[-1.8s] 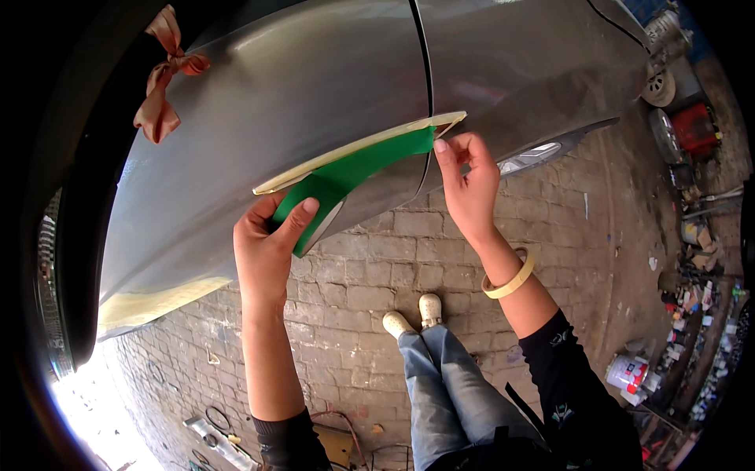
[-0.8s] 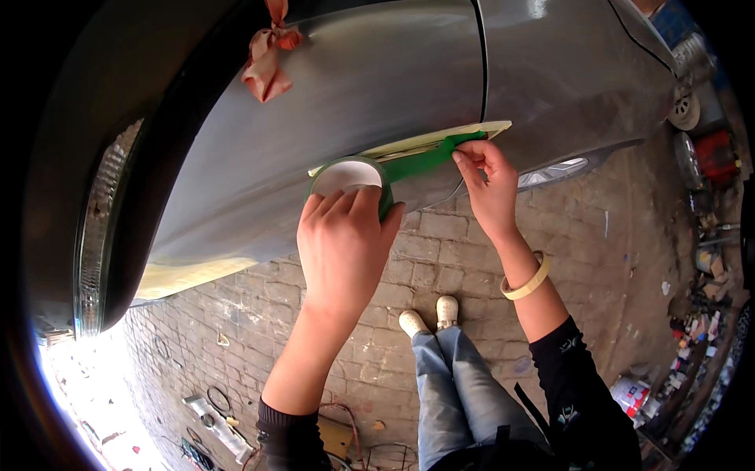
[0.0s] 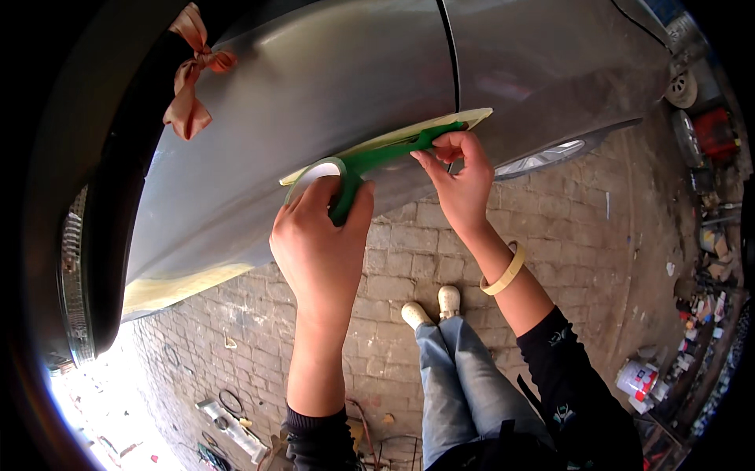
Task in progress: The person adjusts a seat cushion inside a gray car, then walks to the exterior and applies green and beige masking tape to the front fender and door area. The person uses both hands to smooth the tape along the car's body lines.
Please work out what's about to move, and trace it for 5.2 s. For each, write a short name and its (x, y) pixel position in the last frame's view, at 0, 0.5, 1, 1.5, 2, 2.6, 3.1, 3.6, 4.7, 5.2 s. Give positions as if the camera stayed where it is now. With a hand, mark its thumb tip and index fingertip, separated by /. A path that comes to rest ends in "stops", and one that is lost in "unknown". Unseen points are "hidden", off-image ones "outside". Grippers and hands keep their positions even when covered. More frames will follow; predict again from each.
green tape roll: (322, 192) (327, 190) (341, 187) (343, 177) (342, 176) (345, 183) (340, 186) (332, 208) (323, 199) (337, 218)
beige masking tape roll: (504, 270) (499, 271) (514, 273) (509, 269) (503, 266) (499, 261) (491, 263) stops
left hand: (362, 193)/(342, 196) (367, 187)/(343, 190) (352, 159)/(330, 172) (359, 154)/(327, 162) (356, 148)/(327, 162) (359, 161)/(332, 175) (361, 173)/(338, 185) (375, 200)/(352, 208) (366, 191)/(345, 204) (364, 252)/(386, 210)
right hand: (418, 151)/(441, 147) (420, 148)/(441, 146) (428, 150)/(443, 144) (418, 142)/(436, 136) (420, 138)/(442, 137) (414, 141)/(443, 137) (403, 144)/(442, 139) stops

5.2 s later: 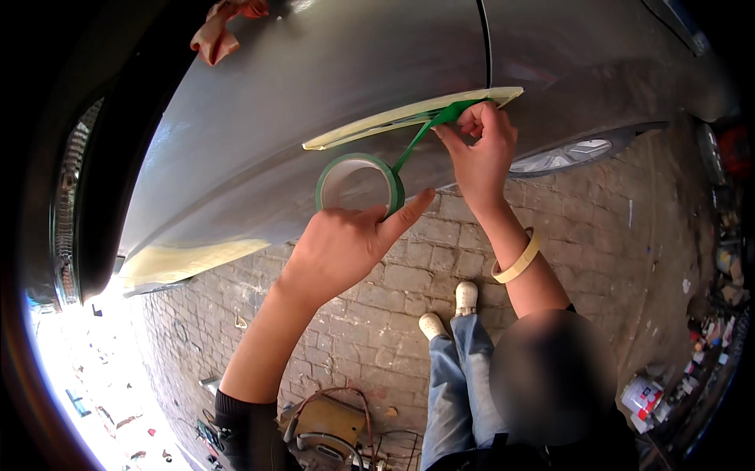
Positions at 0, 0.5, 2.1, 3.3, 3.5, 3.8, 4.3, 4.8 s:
green tape roll: (359, 190) (315, 173) (314, 172) (318, 172) (319, 174) (322, 172) (329, 183) (378, 247)
beige masking tape roll: (517, 257) (514, 256) (488, 265) (475, 260) (474, 260) (486, 255) (470, 242) (490, 243)
strip of green tape: (436, 119) (422, 119) (406, 124) (430, 116) (453, 115) (454, 117) (419, 121) (402, 134)
left hand: (384, 229)/(410, 185) (364, 178)/(353, 149) (369, 177)/(346, 152) (359, 142)/(359, 149) (360, 146)/(358, 149) (361, 148)/(350, 133) (329, 169)/(315, 159) (369, 195)/(361, 198)
right hand: (436, 125)/(464, 124) (427, 124)/(460, 122) (387, 137)/(406, 117) (367, 133)/(366, 135) (367, 129)/(364, 128) (370, 134)/(364, 125) (362, 126)/(358, 121) (371, 125)/(357, 123)

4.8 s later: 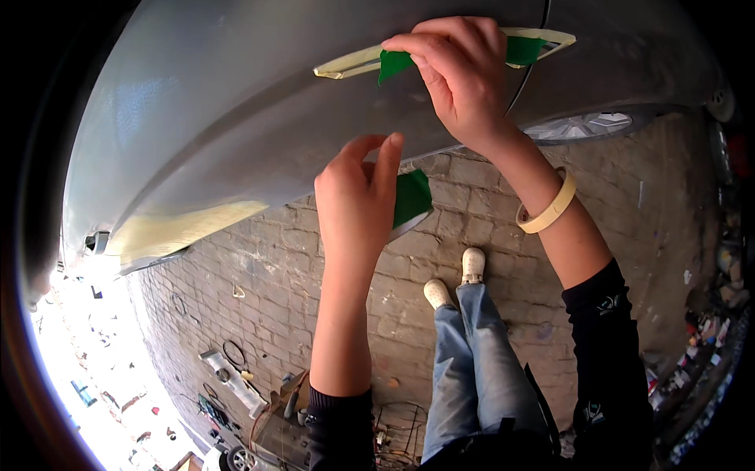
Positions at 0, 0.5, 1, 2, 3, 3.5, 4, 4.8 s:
green tape roll: (403, 203) (397, 123) (377, 123) (403, 336) (403, 260) (410, 262) (412, 249) (411, 270)
beige masking tape roll: (547, 203) (563, 207) (526, 221) (540, 395) (630, 197) (616, 202) (592, 202) (555, 213)
strip of green tape: (460, 53) (442, 56) (458, 51) (472, 50) (466, 54) (463, 55) (464, 57) (448, 62)
left hand: (397, 138)/(383, 144) (378, 73)/(372, 90) (364, 71)/(352, 89) (376, 327)/(387, 338) (405, 93)/(381, 80) (395, 82)/(381, 86) (392, 80)/(379, 85) (376, 107)/(335, 120)
right hand: (408, 50)/(390, 46) (431, 54)/(418, 3) (426, 63)/(446, 68) (413, 396)/(397, 279) (510, 74)/(514, 50) (499, 68)/(513, 59) (476, 64)/(514, 63) (415, 74)/(458, 75)

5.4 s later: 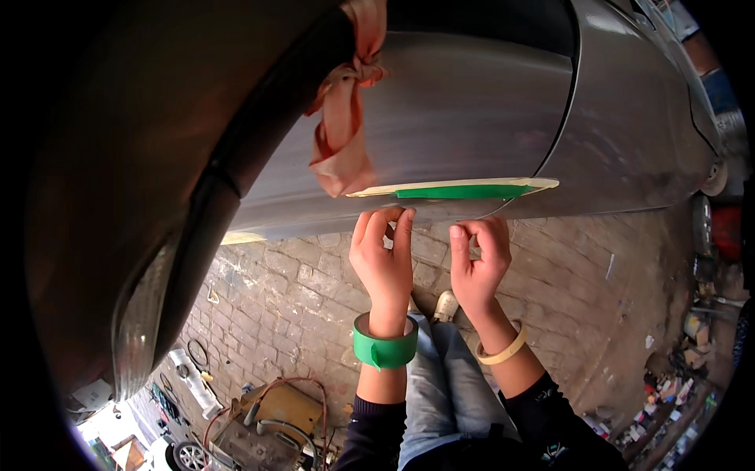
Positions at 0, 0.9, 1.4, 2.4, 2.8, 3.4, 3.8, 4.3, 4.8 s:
green tape roll: (386, 343) (402, 329) (406, 330) (443, 444) (459, 442) (464, 440) stops
beige masking tape roll: (501, 344) (543, 320) (548, 314) (563, 303) (566, 278) (575, 288) (556, 271) (539, 270) (549, 257)
left hand: (408, 212)/(401, 217) (431, 196)/(430, 203) (436, 192)/(439, 199) (477, 436)/(474, 440) (489, 426)/(488, 430) (492, 423)/(492, 427) stops
right hand: (452, 224)/(458, 233) (504, 190)/(499, 192) (525, 188)/(528, 196) (501, 176)/(517, 182) (483, 156)/(510, 157) (501, 168)/(521, 169) (468, 153)/(489, 157) (444, 150)/(462, 152) (450, 142)/(472, 145)

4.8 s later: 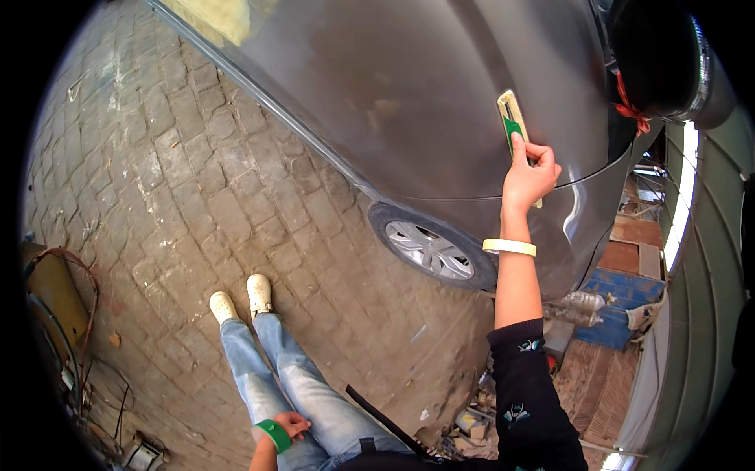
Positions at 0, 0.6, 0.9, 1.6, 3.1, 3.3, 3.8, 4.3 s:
green tape roll: (272, 436) (273, 435) (273, 435) (271, 435) (269, 433) (261, 428) outside outside
beige masking tape roll: (510, 247) (516, 254) (514, 275) (511, 250) (522, 197) (518, 199) (374, 398) outside
left hand: (310, 425)/(306, 428) (309, 424)/(305, 427) (309, 424)/(306, 426) (306, 426)/(303, 427) (293, 412)/(297, 416) (290, 405)/(292, 406) (371, 435)/(350, 409) outside
right hand: (514, 136)/(520, 149) (516, 160)/(527, 173) (517, 174)/(527, 185) (517, 187)/(520, 203) (513, 128)/(521, 140) (504, 126)/(511, 143) (266, 386)/(264, 374) outside

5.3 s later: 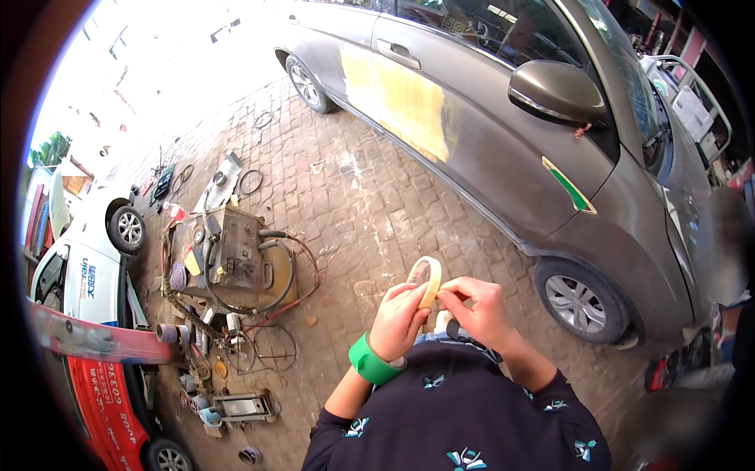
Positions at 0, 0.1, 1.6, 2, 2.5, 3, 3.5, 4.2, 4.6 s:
green tape roll: (375, 359) (374, 360) (383, 323) (390, 313) (418, 268) (425, 231) (380, 197) (384, 208) (390, 207)
beige masking tape roll: (423, 283) (418, 280) (446, 262) (456, 260) (478, 226) (479, 208) (441, 186) (458, 188) (466, 195)
left hand: (430, 313)/(432, 287) (429, 309)/(433, 285) (449, 293)/(454, 283) (457, 292)/(461, 282) (481, 254)/(487, 245) (485, 233)/(484, 227) (442, 208)/(442, 204) (456, 216)/(459, 208) (462, 223)/(466, 217)
right hand: (442, 297)/(441, 289) (451, 288)/(452, 280) (470, 278)/(455, 273) (479, 276)/(465, 267) (503, 230)/(505, 222) (503, 214)/(507, 211) (482, 194)/(484, 187) (480, 197)/(483, 195) (489, 210)/(494, 209)

